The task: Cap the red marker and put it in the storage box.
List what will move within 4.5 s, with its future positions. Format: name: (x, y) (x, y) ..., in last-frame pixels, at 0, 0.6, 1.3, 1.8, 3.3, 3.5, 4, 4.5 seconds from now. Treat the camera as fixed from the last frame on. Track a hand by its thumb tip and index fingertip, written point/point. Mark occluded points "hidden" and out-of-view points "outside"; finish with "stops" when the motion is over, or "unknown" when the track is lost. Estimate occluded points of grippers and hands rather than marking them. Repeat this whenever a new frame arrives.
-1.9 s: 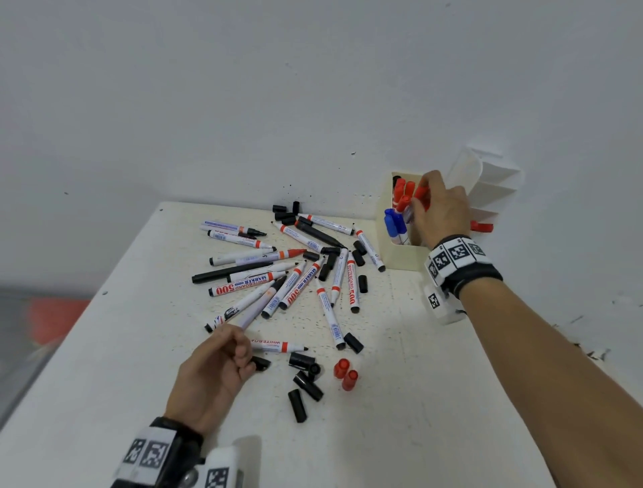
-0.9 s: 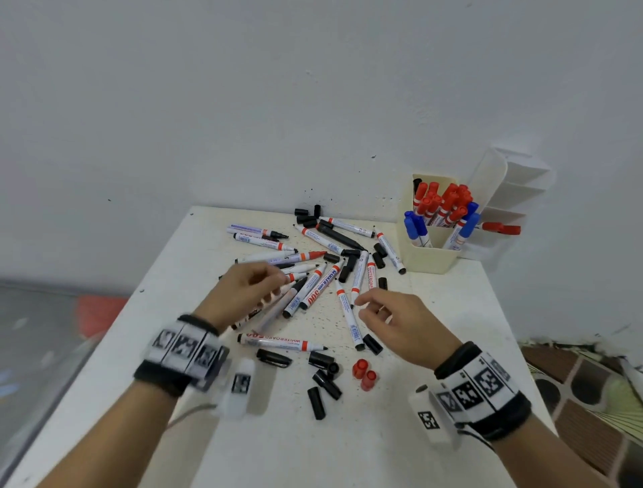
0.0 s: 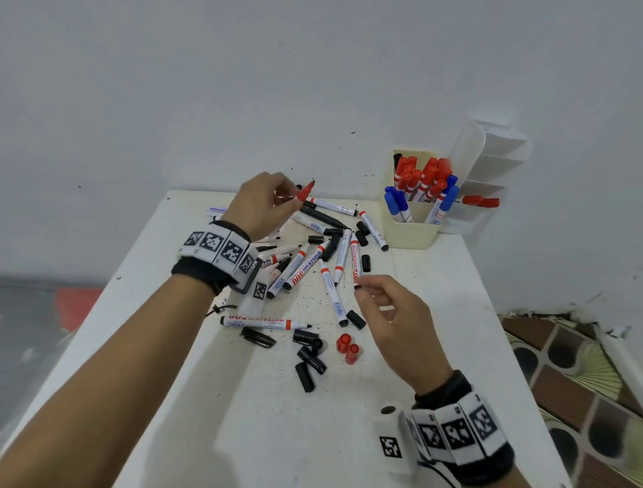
slim white marker with red tip: (299, 196) (384, 313) (355, 347) (359, 348) (396, 353) (381, 354) (368, 352) (479, 199)
long red marker cap: (353, 353) (353, 353) hidden hidden (355, 301) (349, 282) (354, 314) (502, 168)
red marker cap: (344, 343) (344, 343) (323, 277) (340, 303) (340, 333) stops
left hand: (301, 198)/(297, 195) (342, 336)/(348, 318) (313, 276)/(320, 263) (329, 300)/(339, 290) (346, 291)/(350, 286) (334, 273)/(340, 264) (342, 302)/(350, 293) (226, 310)/(239, 300)
right hand: (361, 292)/(353, 282) (384, 318)/(372, 313) (356, 353)/(349, 319) (360, 347)/(347, 334) (397, 352)/(386, 340) (385, 356)/(372, 343) (364, 342)/(352, 344) (477, 188)/(517, 151)

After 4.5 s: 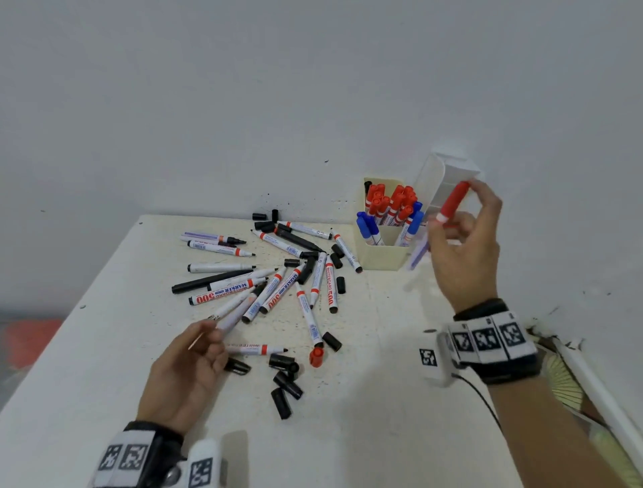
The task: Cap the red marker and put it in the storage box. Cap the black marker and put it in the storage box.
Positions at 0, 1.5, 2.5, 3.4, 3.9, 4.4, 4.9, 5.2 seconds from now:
slim white marker with red tip: (437, 225) (415, 219) (407, 224) (392, 223) hidden hidden hidden hidden
long red marker cap: (455, 198) (420, 219) (414, 223) stops
slim white marker with black tip: (212, 239) (212, 239) (212, 239) (212, 239) (212, 239) (213, 243) (266, 226) (328, 280)
left hand: (199, 338)/(212, 327) (187, 336)/(202, 333) (189, 339)/(204, 333) (189, 336)/(206, 333) (190, 330)/(208, 332) (190, 330)/(210, 334) (193, 330)/(210, 331) (240, 343)/(237, 347)
right hand: (436, 216)/(467, 183) (410, 223)/(405, 219) (399, 228)/(401, 218) (295, 228)/(296, 238) (232, 237)/(219, 240) (228, 241)/(231, 237) (263, 209)/(268, 207) (324, 262)/(315, 261)

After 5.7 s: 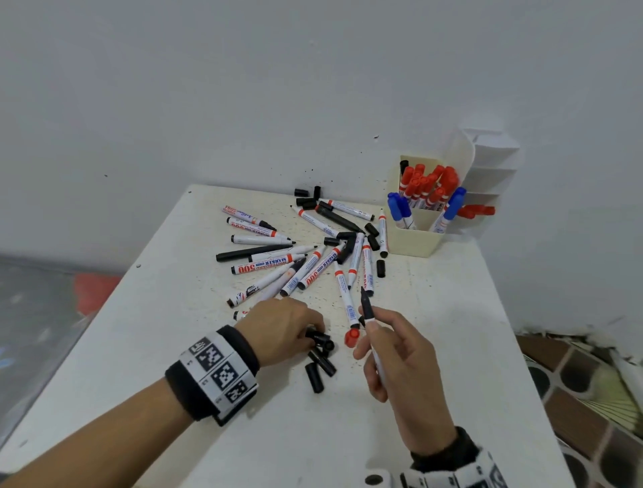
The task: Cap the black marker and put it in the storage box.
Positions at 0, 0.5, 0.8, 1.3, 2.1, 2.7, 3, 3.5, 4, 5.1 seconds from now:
slim white marker with black tip: (373, 337) (343, 343) (341, 343) (354, 350) (374, 344) (376, 346) (373, 346) (341, 341) (372, 342) (369, 352)
black marker cap: (318, 336) (304, 281) (329, 306) (293, 308) (299, 354) stops
black marker cap: (323, 362) (323, 362) (323, 362) (323, 362) (323, 362) (325, 351) (326, 288) (330, 308) (316, 319) (318, 341)
black marker cap: (328, 348) (328, 348) (328, 348) (328, 348) (328, 348) (328, 348) (328, 348) (328, 348) (328, 348) (341, 290)
left hand: (321, 334)/(327, 323) (309, 282)/(307, 264) (327, 310)/(329, 292) (292, 307)/(292, 295) (331, 363)/(327, 333) (328, 339)/(325, 335) (318, 292)/(332, 283) (332, 311)/(335, 297) (322, 315)/(318, 302) (334, 280)/(342, 276)
right hand: (370, 323)/(358, 315) (340, 345)/(327, 343) (342, 346)/(326, 342) (352, 353)/(340, 355) (370, 346)/(360, 347) (371, 351)/(363, 351) (369, 351)/(358, 350) (340, 345)/(329, 344) (368, 346)/(360, 346) (367, 356)/(358, 353)

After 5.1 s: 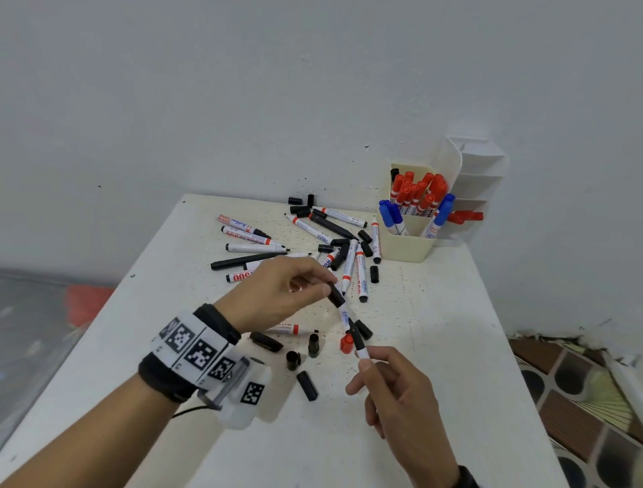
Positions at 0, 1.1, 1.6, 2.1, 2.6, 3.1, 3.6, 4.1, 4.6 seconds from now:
slim white marker with black tip: (364, 356) (368, 355) (365, 356) (375, 350) (354, 349) (377, 353) (384, 356) (408, 360) (377, 352)
black marker cap: (336, 296) (323, 316) stops
black marker cap: (307, 385) (307, 385) (307, 385) (324, 337) (340, 313) (301, 304) (301, 308) (301, 312) (300, 315)
black marker cap: (364, 329) (364, 329) (364, 329) (364, 329) (364, 329) (364, 329) (364, 329) (368, 331) (356, 280)
left hand: (328, 286)/(337, 282) (327, 317)/(333, 312) (314, 376)/(328, 371) (330, 343)/(338, 337) (341, 318)/(341, 303) (306, 308)/(308, 297) (325, 310)/(326, 294) (369, 331)/(375, 324) (361, 281)/(361, 269)
right hand: (362, 360)/(353, 357) (365, 359)/(357, 357) (364, 360)/(357, 361) (374, 355)/(364, 351) (355, 355)/(343, 348) (376, 358)/(366, 359) (382, 361)/(373, 359) (411, 367)/(396, 359) (375, 358)/(366, 357)

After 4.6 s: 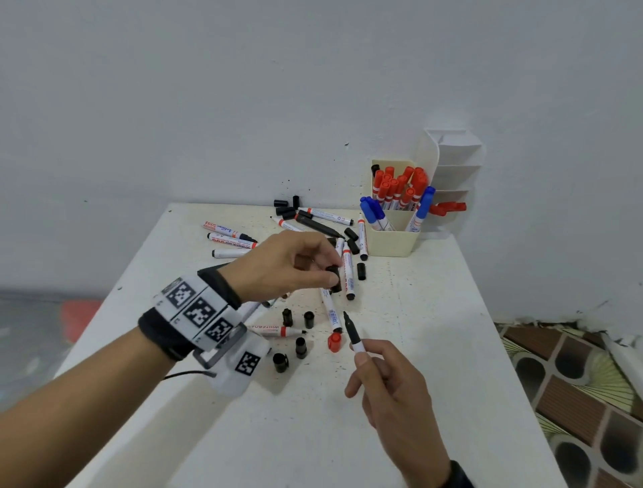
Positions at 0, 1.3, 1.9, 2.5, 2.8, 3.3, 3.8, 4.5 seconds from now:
slim white marker with black tip: (359, 349) (335, 352) (325, 339) (317, 333) (312, 329) (342, 307) (443, 184) (436, 187)
black marker cap with clip: (250, 345) (250, 345) (246, 345) (265, 284) (288, 305) (326, 279) (470, 143) (443, 182)
black marker cap: (334, 279) (266, 313) stops
left hand: (339, 279)/(340, 266) (265, 317)/(266, 304) (262, 346)/(267, 337) (262, 284)/(266, 263) (284, 303)/(287, 282) (239, 284)/(246, 271) (190, 314)/(223, 287) (188, 317)/(224, 290)
right hand: (357, 355)/(348, 355) (333, 358)/(325, 352) (327, 338)/(313, 340) (319, 340)/(308, 338) (314, 335)/(301, 333) (341, 310)/(340, 312) (462, 160)/(485, 130) (450, 185)/(451, 177)

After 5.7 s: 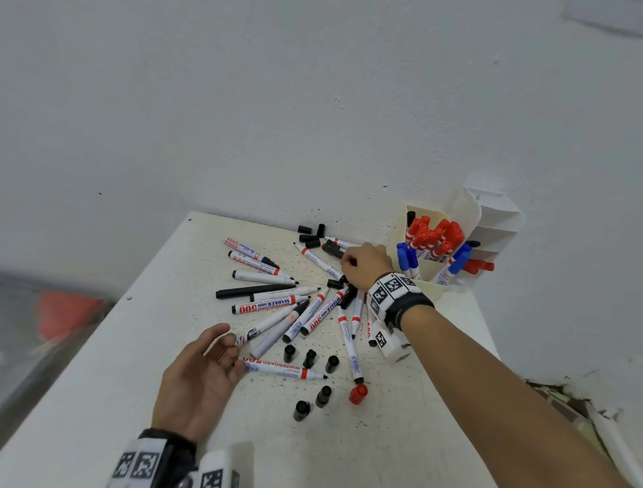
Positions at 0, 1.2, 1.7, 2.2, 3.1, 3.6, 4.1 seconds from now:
red marker cap: (358, 394) (361, 392) (367, 322) (374, 324) (560, 243) (485, 255) (479, 259)
black-barrelled marker: (340, 254) (413, 374) (412, 360) (402, 365) (523, 263) (472, 255) hidden
left hand: (213, 341)/(229, 329) (379, 396)/(373, 372) (360, 322)/(367, 314) (370, 316)/(374, 309) (249, 318)/(273, 310) (221, 339)/(264, 320) (229, 340)/(269, 322)
right hand: (348, 261)/(343, 263) (416, 353)/(396, 349) (413, 366)/(409, 343) (388, 363)/(387, 345) (549, 248)/(577, 233) (486, 258)/(488, 250) (479, 262)/(479, 249)

